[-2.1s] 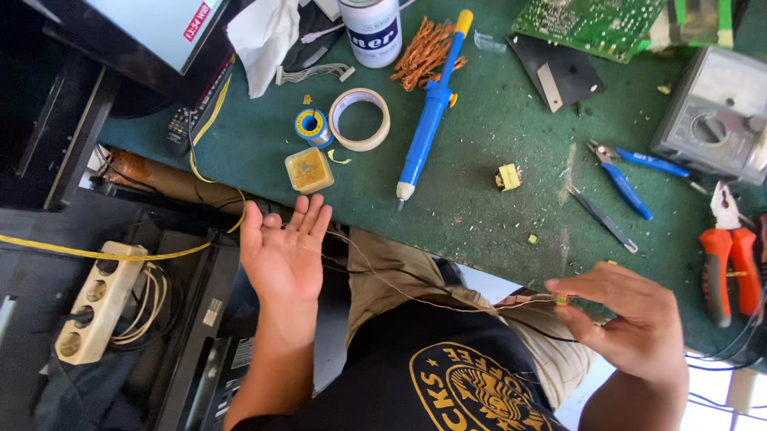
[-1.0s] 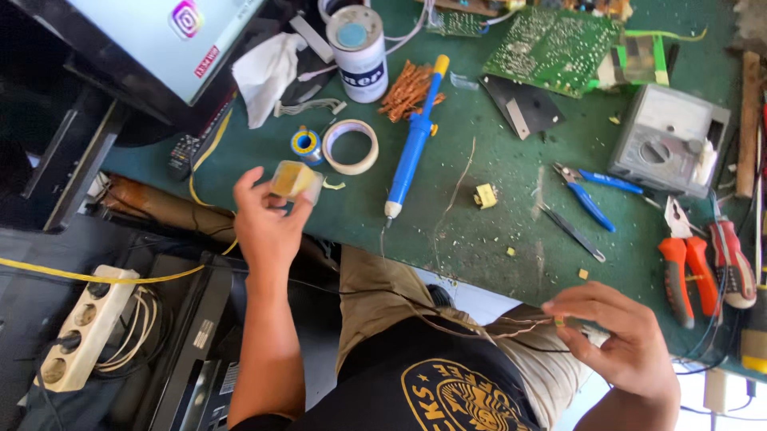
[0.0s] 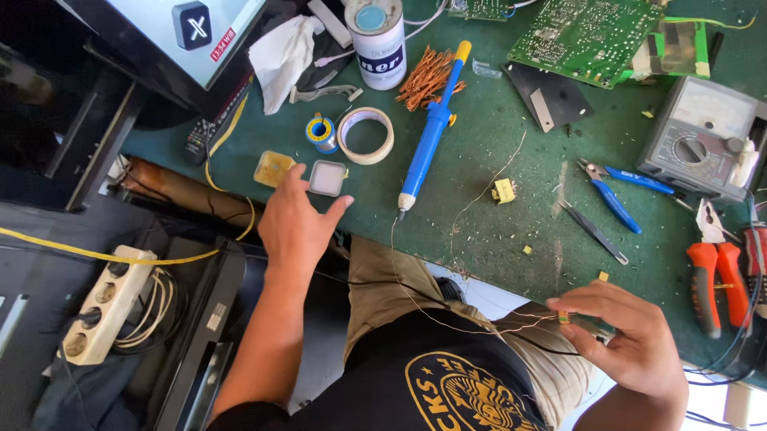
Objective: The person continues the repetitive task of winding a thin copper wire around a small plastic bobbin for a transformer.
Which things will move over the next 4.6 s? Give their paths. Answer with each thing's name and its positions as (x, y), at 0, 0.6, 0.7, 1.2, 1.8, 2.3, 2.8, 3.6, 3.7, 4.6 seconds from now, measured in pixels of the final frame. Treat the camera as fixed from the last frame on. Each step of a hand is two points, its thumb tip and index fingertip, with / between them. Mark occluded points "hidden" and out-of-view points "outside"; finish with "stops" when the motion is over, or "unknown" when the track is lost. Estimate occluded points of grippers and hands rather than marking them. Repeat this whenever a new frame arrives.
small yellow transformer bobbin: (563, 316) (562, 322) (561, 322) (558, 320) (558, 317) (573, 309) (561, 296) (687, 165) outside (645, 81)
thin copper wire: (441, 322) (440, 320) (439, 320) (440, 322) (441, 324) (496, 272) (478, 236) (619, 153) (663, 100) (541, 57)
small square tub of yellow flux: (274, 169) (274, 169) (274, 169) (274, 169) (291, 172) (291, 140) (288, 156) (292, 148) stops
square lid with red and blue label: (327, 178) (263, 167) (263, 166) (272, 170) hidden hidden (282, 145) (289, 138) stops
left hand: (348, 200)/(301, 169) (239, 180)/(249, 181) (240, 180)/(252, 184) (249, 177)/(253, 174) (330, 205)/(281, 149) (297, 152)/(283, 116) (287, 165)/(283, 145) (565, 159)/(552, 152) (559, 118)/(530, 120) (452, 28)/(445, 39)
right hand: (561, 329)/(554, 310) (561, 333)/(552, 315) (560, 333)/(549, 313) (557, 332)/(548, 311) (557, 328)/(547, 309) (569, 320)/(562, 299) (557, 307)/(553, 288) (684, 166)/(683, 141) (765, 142)/(755, 108) (640, 93)/(641, 72)

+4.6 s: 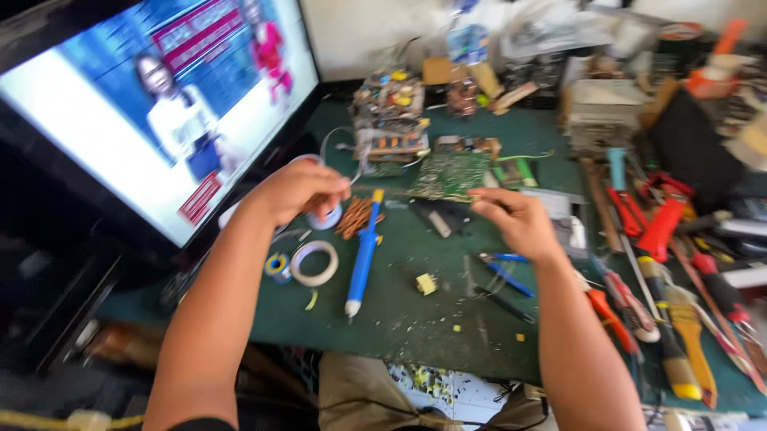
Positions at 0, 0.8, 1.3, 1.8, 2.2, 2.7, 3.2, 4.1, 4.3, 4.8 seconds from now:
small yellow transformer bobbin: (476, 199) (448, 216) (444, 219) (442, 220) (439, 217) (432, 213) (432, 217) (425, 214) (431, 219) (433, 221)
thin copper wire: (407, 194) (435, 210) (452, 220) (453, 289) (442, 302) (445, 284) (441, 219) (446, 273) (451, 277) (455, 278)
left hand: (347, 185)/(345, 192) (438, 221)/(446, 207) (435, 226)/(441, 219) (439, 230)/(439, 217) (440, 230)/(440, 213) (434, 222)/(434, 208) (433, 229)/(430, 214) (426, 225)/(425, 208) (433, 229)/(433, 212) (434, 230)/(431, 214)
right hand: (476, 206)/(472, 195) (449, 227)/(447, 215) (456, 223)/(454, 213) (449, 222)/(450, 222) (450, 218)/(450, 220) (453, 217)/(453, 217) (444, 218)/(440, 213) (460, 223)/(455, 218) (453, 224)/(449, 220) (458, 228)/(453, 219)

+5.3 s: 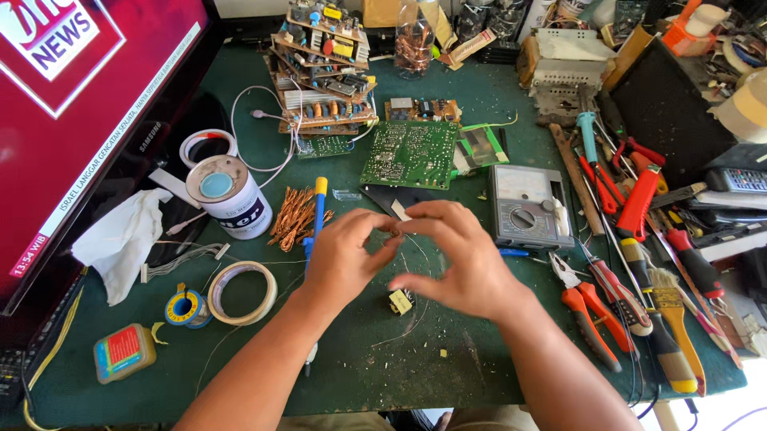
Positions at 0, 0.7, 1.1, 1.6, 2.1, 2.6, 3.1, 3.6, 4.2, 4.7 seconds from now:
small yellow transformer bobbin: (394, 232) (405, 244) (407, 252) (406, 240) (400, 227) (398, 233) (405, 236) (401, 231) (401, 230) (374, 207)
thin copper wire: (423, 266) (409, 279) (384, 306) (402, 276) (412, 236) (416, 256) (411, 241) (412, 239) (387, 279) (389, 223)
left hand: (397, 235)/(397, 225) (406, 248)/(404, 233) (404, 258)/(399, 248) (404, 246)/(400, 231) (396, 230)/(399, 220) (391, 236)/(389, 230) (399, 239)/(399, 232) (400, 236)/(398, 227) (398, 232)/(399, 224) (365, 207)/(368, 203)
right hand: (389, 287)/(401, 227) (425, 242)/(426, 246) (419, 256)/(417, 261) (429, 232)/(425, 240) (419, 238)/(415, 237) (423, 222)/(416, 221) (418, 228)/(415, 241) (433, 219)/(431, 200) (422, 234)/(436, 190) (450, 248)/(437, 224)

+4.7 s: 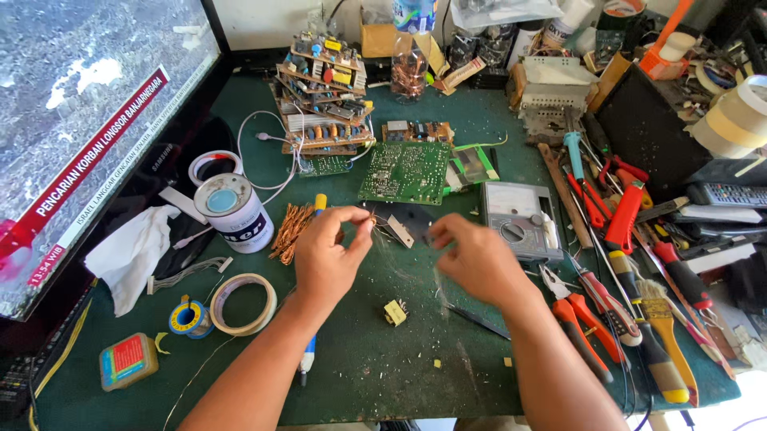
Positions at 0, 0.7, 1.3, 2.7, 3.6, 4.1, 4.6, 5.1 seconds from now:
small yellow transformer bobbin: (372, 220) (378, 222) (402, 242) (378, 227) (380, 227) (358, 216) (375, 236) (388, 236)
thin copper wire: (386, 235) (420, 226) (423, 228) (415, 218) (413, 207) (430, 218) (452, 231) (243, 360)
left hand: (363, 221)/(366, 216) (373, 229)/(370, 221) (399, 245)/(403, 233) (367, 237)/(368, 251) (375, 229)/(381, 224) (355, 218)/(356, 211) (367, 230)/(370, 233) (382, 234)/(381, 240)
right hand: (445, 260)/(433, 237) (476, 235)/(441, 227) (432, 246)/(428, 223) (492, 236)/(513, 194) (477, 246)/(466, 238) (608, 193)/(583, 205) (603, 192)/(593, 206) (519, 275)/(513, 262)

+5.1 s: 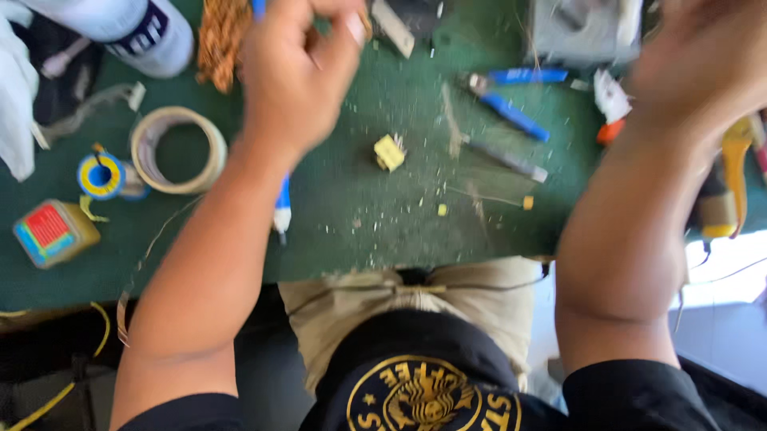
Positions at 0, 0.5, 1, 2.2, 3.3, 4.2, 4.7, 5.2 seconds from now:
small yellow transformer bobbin: (363, 24) outside (383, 22) (392, 39) (388, 38) (384, 48) outside outside
thin copper wire: (156, 239) outside (572, 83) (577, 79) outside (412, 52) outside outside
left hand: (353, 21)/(352, 34) outside (394, 40)/outside (406, 57)/(401, 26) (384, 52)/(387, 15) (382, 64)/(380, 38) outside outside
right hand: (601, 80)/(593, 56) (411, 15)/(403, 4) (411, 28)/(410, 33) (412, 53)/(425, 31) (426, 48)/outside (429, 59)/(427, 65) outside outside

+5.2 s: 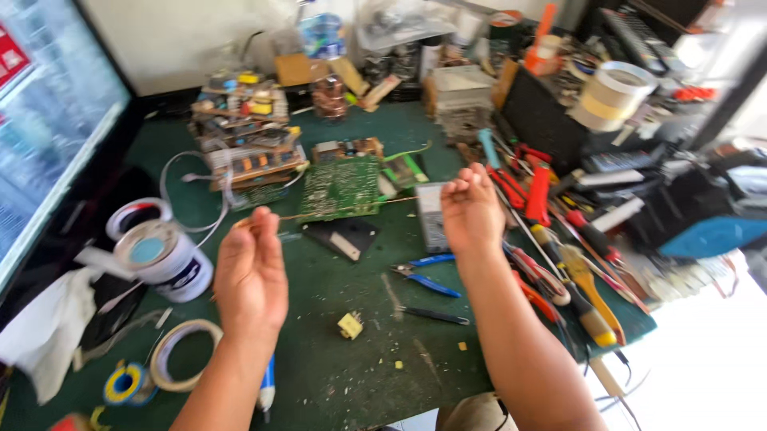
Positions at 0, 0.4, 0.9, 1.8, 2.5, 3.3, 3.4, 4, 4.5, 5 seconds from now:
small yellow transformer bobbin: (244, 224) (262, 226) (289, 236) (341, 258) (322, 247) (329, 250) (327, 248) (329, 250) (331, 253) (335, 259)
thin copper wire: (360, 207) (370, 216) (376, 242) (207, 319) (342, 253) (343, 257) (342, 256) (385, 209) (385, 207) (355, 241)
left hand: (243, 232)/(246, 233) (264, 232)/(266, 230) (317, 248)/(315, 235) (350, 267)/(346, 253) (327, 257)/(323, 244) (336, 262)/(331, 247) (334, 261)/(329, 247) (335, 262)/(334, 248) (335, 266)/(332, 251) (337, 265)/(338, 252)
right hand: (474, 176)/(476, 165) (493, 181)/(490, 177) (468, 249)/(445, 250) (348, 259)/(351, 258) (358, 257)/(356, 252) (350, 265)/(351, 257) (355, 256)/(351, 254) (355, 257)/(345, 252) (349, 271)/(349, 241) (360, 269)/(351, 222)

